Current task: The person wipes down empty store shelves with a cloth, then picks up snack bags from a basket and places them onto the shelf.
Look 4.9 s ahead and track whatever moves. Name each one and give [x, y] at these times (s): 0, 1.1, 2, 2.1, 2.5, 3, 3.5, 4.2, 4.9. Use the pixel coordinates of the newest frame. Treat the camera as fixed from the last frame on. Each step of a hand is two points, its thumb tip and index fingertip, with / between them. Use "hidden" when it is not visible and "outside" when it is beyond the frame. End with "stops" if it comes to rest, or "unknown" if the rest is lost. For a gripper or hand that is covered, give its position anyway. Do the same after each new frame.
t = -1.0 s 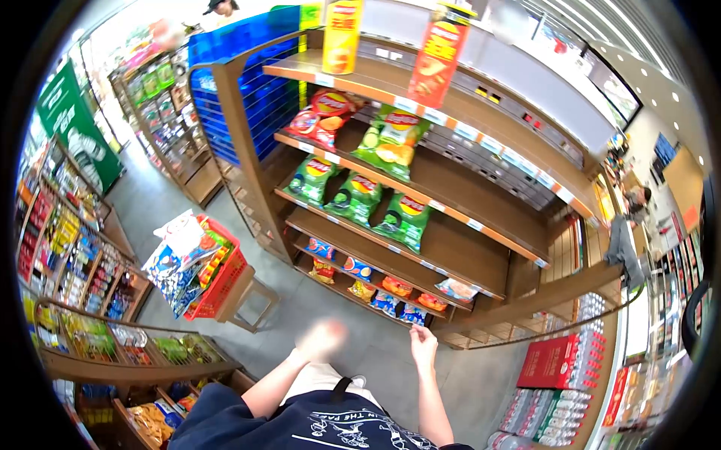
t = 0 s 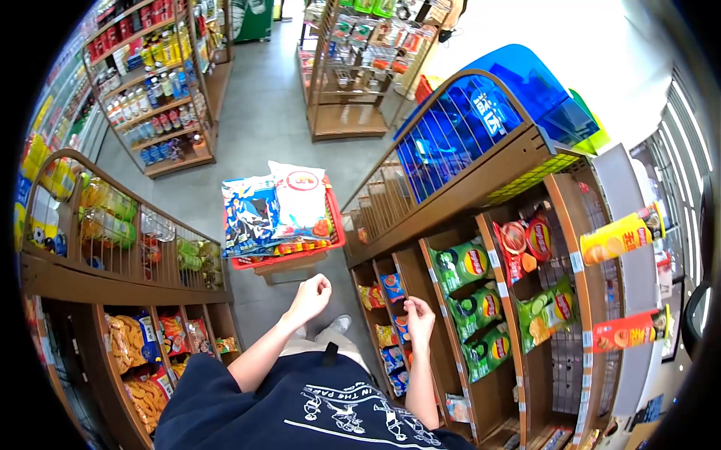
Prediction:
white Oishi shrimp flakes bag: [301, 200] [302, 200] [311, 198] [315, 199] [363, 264] [407, 365] [433, 403] [419, 416] [392, 424]
left hand: [327, 289]/[329, 290] [283, 200]/[273, 196] [300, 201]/[292, 188] [305, 200]/[299, 187] [350, 263]/[348, 240] [399, 363]/[401, 343] [421, 406]/[432, 384] [402, 417]/[413, 402] [369, 423]/[376, 410]
right hand: [408, 301]/[408, 298] [330, 205]/[329, 210] [332, 197]/[329, 205] [338, 201]/[334, 206] [382, 266]/[381, 257] [417, 366]/[414, 354] [438, 405]/[433, 399] [416, 422]/[418, 418] [386, 432]/[393, 424]

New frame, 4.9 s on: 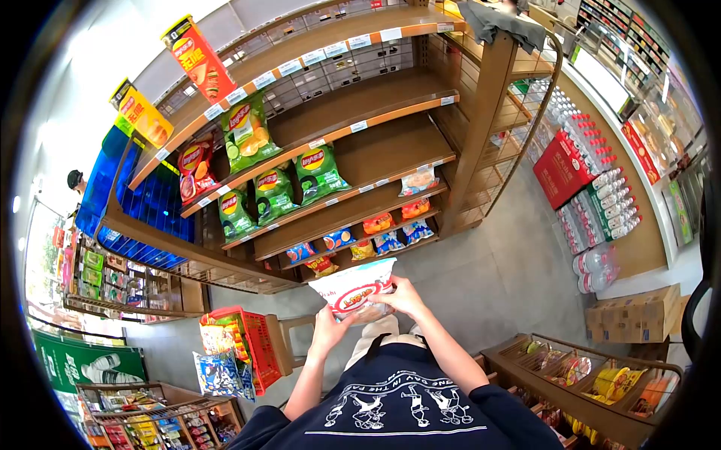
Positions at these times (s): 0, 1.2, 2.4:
white Oishi shrimp flakes bag: [356, 292] [383, 228] [387, 230]
left hand: [355, 315]/[346, 305] [369, 234]/[368, 221] [369, 235]/[368, 227]
right hand: [368, 298]/[376, 282] [396, 240]/[398, 229] [399, 232]/[401, 216]

